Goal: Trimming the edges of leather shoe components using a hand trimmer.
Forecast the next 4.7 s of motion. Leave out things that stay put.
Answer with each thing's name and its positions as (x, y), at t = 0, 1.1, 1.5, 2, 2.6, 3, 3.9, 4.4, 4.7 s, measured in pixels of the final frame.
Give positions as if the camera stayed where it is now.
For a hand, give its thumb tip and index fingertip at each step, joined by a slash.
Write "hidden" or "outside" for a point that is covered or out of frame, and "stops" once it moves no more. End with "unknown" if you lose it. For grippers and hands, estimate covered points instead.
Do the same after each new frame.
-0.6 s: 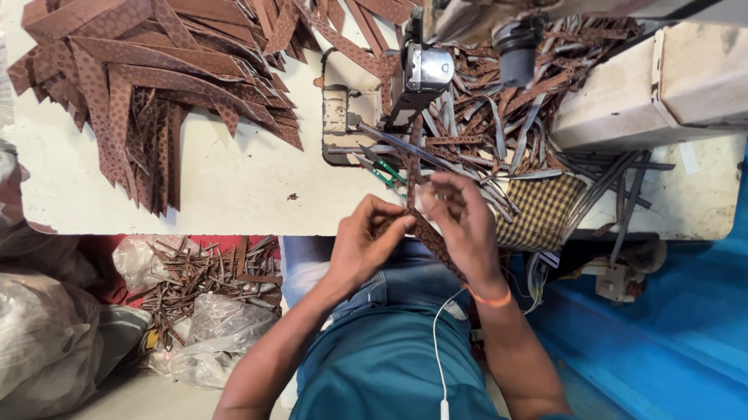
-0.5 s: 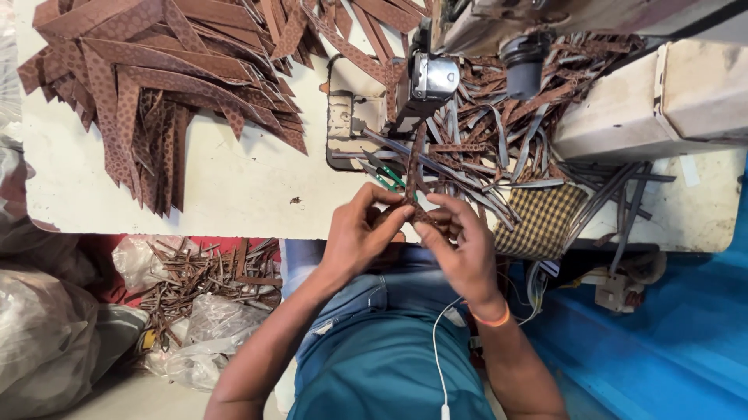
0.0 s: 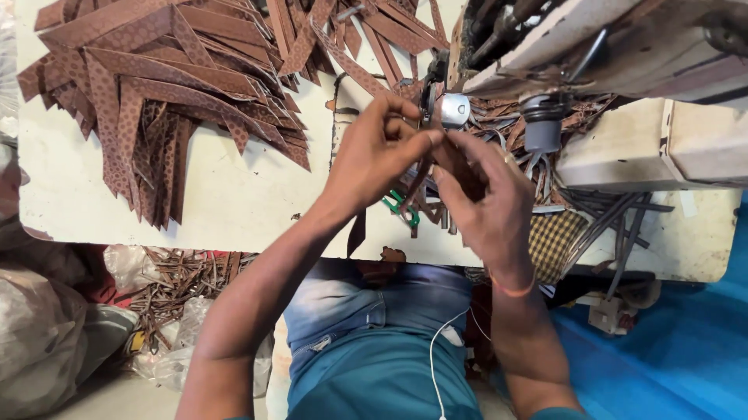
green thread snips: (400, 208) (400, 208) (400, 208) (400, 208) (400, 208) (395, 190) (384, 152) (391, 205) (390, 210)
brown V-shaped leather piece: (450, 157) (417, 129) (406, 127) (409, 108) (438, 145) (435, 132) (436, 133) (436, 133) (428, 108)
brown V-shaped leather piece: (362, 77) (362, 77) (362, 77) (362, 77) (362, 77) (362, 77) (344, 108) hidden hidden
left hand: (434, 138)/(418, 118) (408, 115)/(415, 104) (429, 129)/(413, 102) (426, 121)/(421, 71) (414, 155)/(410, 142) (400, 115)/(384, 72) (362, 135)/(359, 119) (387, 11)/outside (413, 132)/(423, 119)
right hand: (442, 171)/(456, 131) (458, 141)/(460, 130) (440, 162)/(437, 143) (453, 138)/(444, 114) (462, 205)/(468, 197) (389, 198)/(392, 183) (394, 162)/(383, 158) (379, 210)/(389, 198) (377, 215)/(388, 200)

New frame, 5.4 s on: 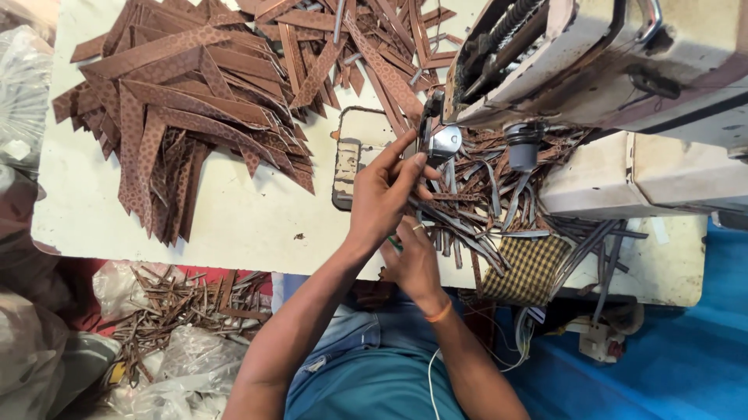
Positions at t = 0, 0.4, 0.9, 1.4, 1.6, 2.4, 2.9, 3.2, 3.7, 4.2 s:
brown V-shaped leather piece: (397, 91) (394, 90) (394, 85) (394, 71) (388, 109) (396, 120) stops
brown V-shaped leather piece: (159, 117) (159, 117) (159, 117) (159, 117) (159, 117) (159, 117) (159, 117) (159, 117) (164, 126) (423, 265)
thin gray-brown strip: hidden hidden hidden hidden hidden (425, 256) (418, 224) (412, 259) (419, 275) (414, 288)
left hand: (420, 159)/(414, 128) (415, 159)/(409, 128) (413, 119)/(427, 130) (394, 87)/(390, 116) (377, 113)/(383, 138) (432, 220)/(440, 231) (404, 242)/(414, 240) (248, 159)/(247, 151) (175, 140)/(143, 126) (409, 265)/(407, 258)
right hand: (382, 240)/(389, 224) (543, 220)/(550, 208) unknown

